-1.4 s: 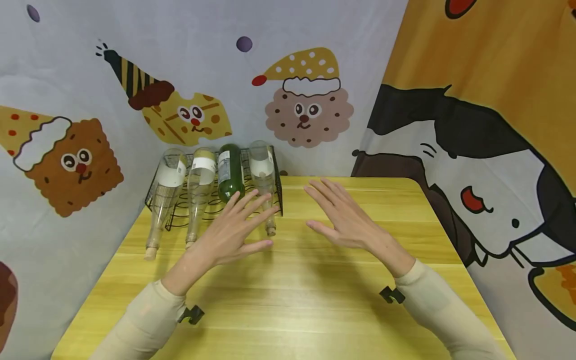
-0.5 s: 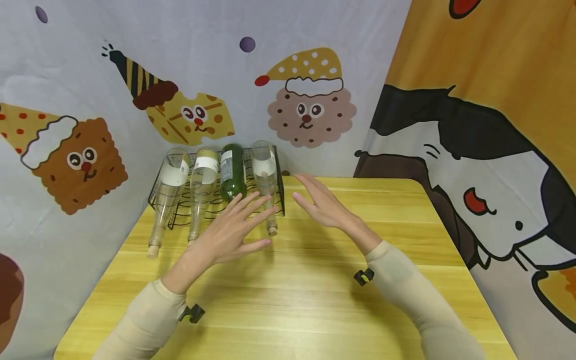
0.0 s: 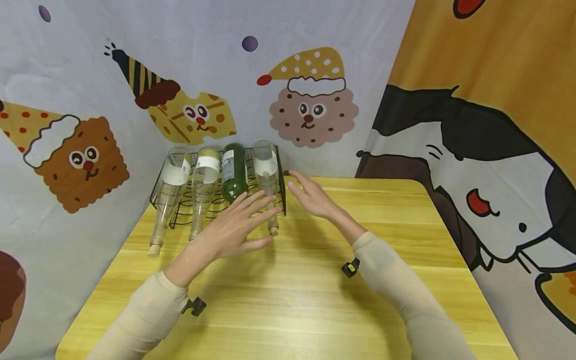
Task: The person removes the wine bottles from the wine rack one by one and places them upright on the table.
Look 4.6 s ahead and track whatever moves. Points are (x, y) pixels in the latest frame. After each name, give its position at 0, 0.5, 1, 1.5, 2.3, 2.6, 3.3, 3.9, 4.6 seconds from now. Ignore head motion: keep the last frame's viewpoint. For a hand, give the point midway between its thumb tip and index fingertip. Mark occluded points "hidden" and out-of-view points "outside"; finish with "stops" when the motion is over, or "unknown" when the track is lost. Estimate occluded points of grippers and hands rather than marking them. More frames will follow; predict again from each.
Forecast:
clear glass wine bottle with white label and cork: (267, 178) (267, 178) (267, 178) (267, 178) (267, 178) (267, 177) (268, 178) (267, 174) (267, 163)
left hand: (277, 225) (276, 225) (280, 226) (279, 226) (279, 222) (277, 222) (279, 224) (275, 207) (270, 178)

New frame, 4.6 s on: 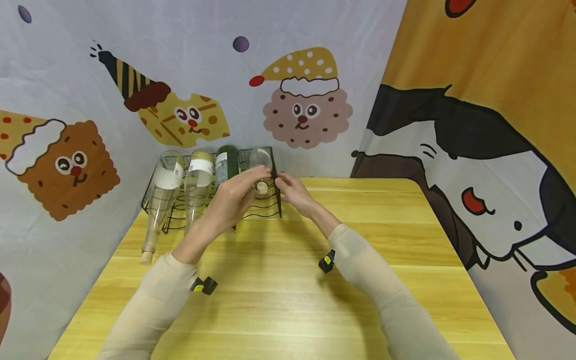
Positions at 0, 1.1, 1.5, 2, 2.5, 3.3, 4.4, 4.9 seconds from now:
clear glass wine bottle with white label and cork: (260, 165) (259, 167) (256, 173) (256, 195) (265, 221) (270, 245) (277, 255) (276, 255)
left hand: (263, 181) (256, 164) (251, 163) (248, 174) (259, 194) (272, 211) (282, 216) (282, 207)

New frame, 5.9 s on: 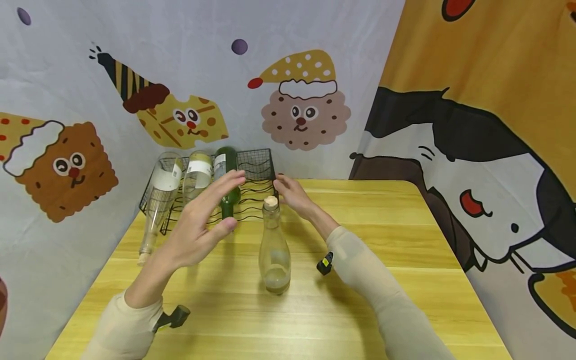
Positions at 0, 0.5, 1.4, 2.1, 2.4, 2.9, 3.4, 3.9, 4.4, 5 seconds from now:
left hand: (241, 198) (197, 183) (139, 173) (139, 185) (140, 187) (141, 192) stops

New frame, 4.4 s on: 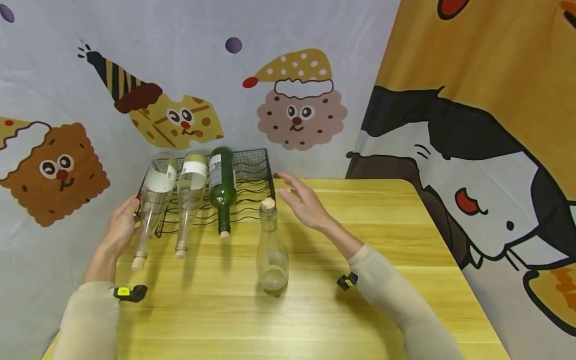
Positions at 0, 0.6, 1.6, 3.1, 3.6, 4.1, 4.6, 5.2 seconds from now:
clear glass wine bottle with white label and cork: (272, 258) (272, 258) (272, 258) (273, 258) (287, 244) (309, 228) (333, 212) (362, 194)
right hand: (280, 181) (286, 193) (262, 220) (262, 224) (280, 210) (307, 187) (342, 164) (375, 147)

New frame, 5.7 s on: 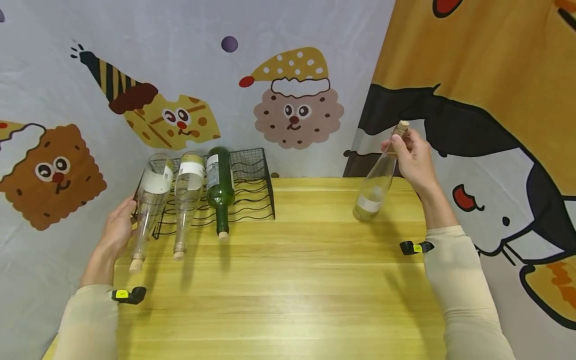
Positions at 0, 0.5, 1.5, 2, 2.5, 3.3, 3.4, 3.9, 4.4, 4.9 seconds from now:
clear glass wine bottle with white label and cork: (377, 183) (389, 177) (394, 175) stops
right hand: (394, 135) (410, 128) (418, 128) (423, 125) (435, 124) (392, 136) (379, 141) (336, 160) (305, 168) (289, 172)

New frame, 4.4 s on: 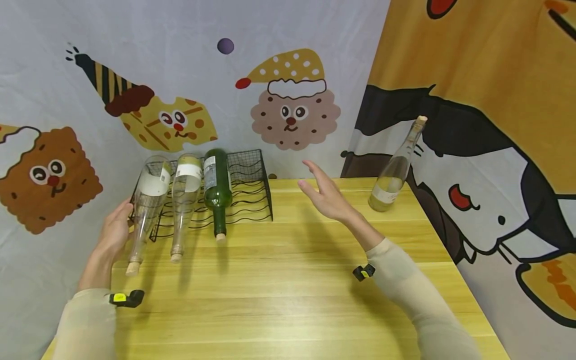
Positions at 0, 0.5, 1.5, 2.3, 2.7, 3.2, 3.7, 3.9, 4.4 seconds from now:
right hand: (302, 169) (286, 173) (268, 178) stops

